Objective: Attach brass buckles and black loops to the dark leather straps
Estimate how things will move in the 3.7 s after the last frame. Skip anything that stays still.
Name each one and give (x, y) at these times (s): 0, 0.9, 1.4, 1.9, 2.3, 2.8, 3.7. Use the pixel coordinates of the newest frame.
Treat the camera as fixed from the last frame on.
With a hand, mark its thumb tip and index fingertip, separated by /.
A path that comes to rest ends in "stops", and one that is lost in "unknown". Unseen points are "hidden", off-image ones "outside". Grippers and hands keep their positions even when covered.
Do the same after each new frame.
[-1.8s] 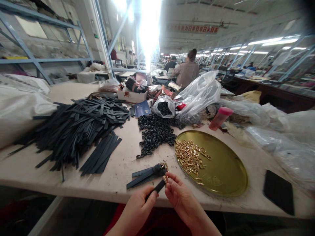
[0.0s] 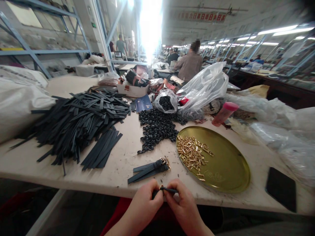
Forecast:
dark leather strap: (158, 191) (148, 165) (153, 169) (158, 182) (154, 182) (155, 182) (164, 204)
brass buckle: (162, 188) hidden hidden (160, 179) (158, 178) (169, 173) (179, 202)
black loop: hidden (169, 141) (162, 161) (164, 177) (163, 181) (164, 178) (174, 201)
left hand: (161, 193)/(160, 199) (153, 163)/(153, 168) (157, 168)/(157, 173) (162, 182)/(166, 180) (159, 181)/(158, 175) (163, 181)/(162, 182) (168, 210)/(166, 204)
right hand: (164, 193)/(167, 196) (169, 142)/(169, 143) (165, 162)/(166, 166) (167, 174)/(165, 174) (168, 172)/(164, 177) (165, 174)/(165, 182) (168, 208)/(167, 206)

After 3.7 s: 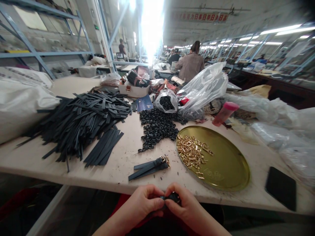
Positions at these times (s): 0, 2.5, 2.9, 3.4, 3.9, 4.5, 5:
dark leather strap: hidden hidden (134, 169) (141, 176) (144, 178) (153, 176) (160, 180)
black loop: hidden hidden hidden (151, 146) (159, 152) (161, 168) (164, 177)
left hand: (166, 203)/(165, 199) (112, 146)/(111, 145) (137, 165)/(134, 166) (146, 165)/(145, 171) (148, 168)/(151, 169) (157, 175)/(155, 183) (163, 184)/(165, 189)
right hand: (167, 202)/(166, 200) (156, 166)/(157, 162) (164, 158)/(162, 153) (153, 145)/(154, 148) (159, 150)/(160, 151) (163, 168)/(163, 165) (166, 177)/(166, 175)

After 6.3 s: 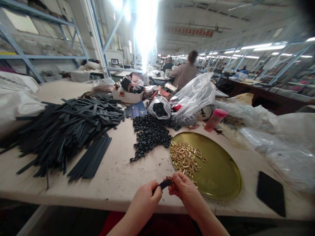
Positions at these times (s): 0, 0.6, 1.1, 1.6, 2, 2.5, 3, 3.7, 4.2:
dark leather strap: (161, 186) (160, 192) (158, 192) (158, 191) (154, 186) (146, 172) (148, 180) (149, 193) (147, 188)
brass buckle: (169, 179) (158, 196) (154, 192) (156, 194) (151, 183) hidden hidden hidden (152, 185)
black loop: hidden hidden hidden hidden hidden (163, 146) (156, 175) (154, 189) (155, 186)
left hand: (159, 188)/(160, 197) (161, 196)/(160, 202) (156, 194)/(155, 202) (156, 198)/(156, 202) (154, 188)/(153, 185) (148, 171)/(148, 177) (151, 180)/(151, 186) (153, 191)/(155, 201) (152, 187)/(151, 182)
right hand: (172, 174)/(173, 182) (162, 189)/(162, 197) (156, 195)/(159, 196) (157, 190)/(160, 195) (156, 191)/(154, 196) (164, 147)/(163, 149) (156, 174)/(152, 176) (155, 187)/(148, 187) (162, 177)/(156, 188)

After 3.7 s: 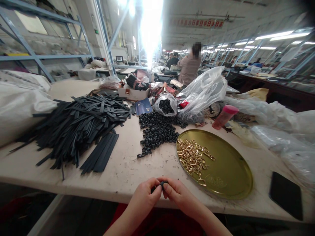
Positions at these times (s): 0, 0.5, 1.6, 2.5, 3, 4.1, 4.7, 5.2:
dark leather strap: (157, 187) (155, 183) (163, 194) (165, 211) (164, 199) hidden (151, 179) (155, 175)
brass buckle: hidden (159, 181) (175, 190) hidden hidden hidden hidden hidden
black loop: (162, 184) (163, 182) (170, 188) (175, 202) (174, 197) hidden hidden (166, 170)
small stack of dark straps: (100, 153) (100, 153) (100, 153) (100, 153) (100, 153) (97, 151) (113, 152) (112, 154)
left hand: (161, 186)/(163, 196) (160, 182)/(159, 177) (167, 197)/(168, 197) (165, 214)/(169, 208) (165, 203)/(163, 209) (116, 148)/(111, 141) (117, 150)/(117, 149) (147, 174)/(145, 176)
right hand: (163, 182)/(156, 183) (169, 173)/(163, 183) (165, 189)/(165, 187) (168, 206)/(169, 208) (167, 196)/(167, 199) unknown

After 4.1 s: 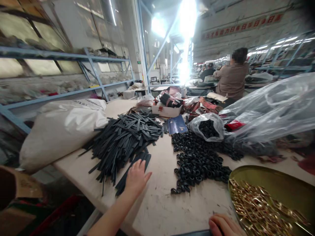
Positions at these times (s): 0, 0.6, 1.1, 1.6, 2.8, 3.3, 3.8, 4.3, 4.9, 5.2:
dark leather strap: hidden hidden outside outside outside outside (218, 217) outside outside outside
brass buckle: hidden hidden hidden hidden hidden hidden (237, 229) outside outside outside
small stack of dark straps: (134, 172) (147, 175) stops
left hand: (151, 172)/(146, 162) (151, 173)/(152, 172) (193, 235)/(189, 235) (192, 229)/(187, 225) outside outside (228, 222)/(226, 227) outside outside outside

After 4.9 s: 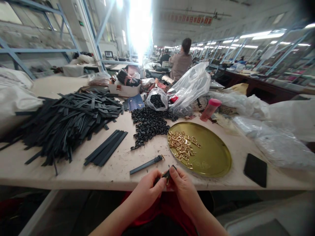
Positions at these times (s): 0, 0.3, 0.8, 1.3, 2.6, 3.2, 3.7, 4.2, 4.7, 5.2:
dark leather strap: (167, 175) (165, 179) (165, 180) (162, 179) (163, 173) (161, 182) (155, 194) (151, 205) (145, 212) (153, 208)
brass buckle: (164, 176) (162, 183) (162, 183) (159, 183) (161, 177) (160, 186) (151, 198) (147, 211) (141, 219) (149, 218)
left hand: (167, 178)/(165, 186) (163, 182)/(163, 190) (165, 184)/(163, 190) (162, 183)/(160, 191) (162, 177)/(160, 185) (160, 185)/(156, 192) (153, 198)/(149, 204) (149, 210)/(145, 215) (137, 219)/(140, 222) (149, 215)/(147, 218)
right hand: (170, 169)/(168, 179) (164, 185)/(163, 183) (168, 177)/(168, 181) (163, 180)/(163, 184) (164, 169)/(164, 176) (161, 178)/(163, 187) (149, 199)/(156, 201) (148, 208)/(153, 213) (144, 209)/(148, 217) (150, 206)/(155, 214)

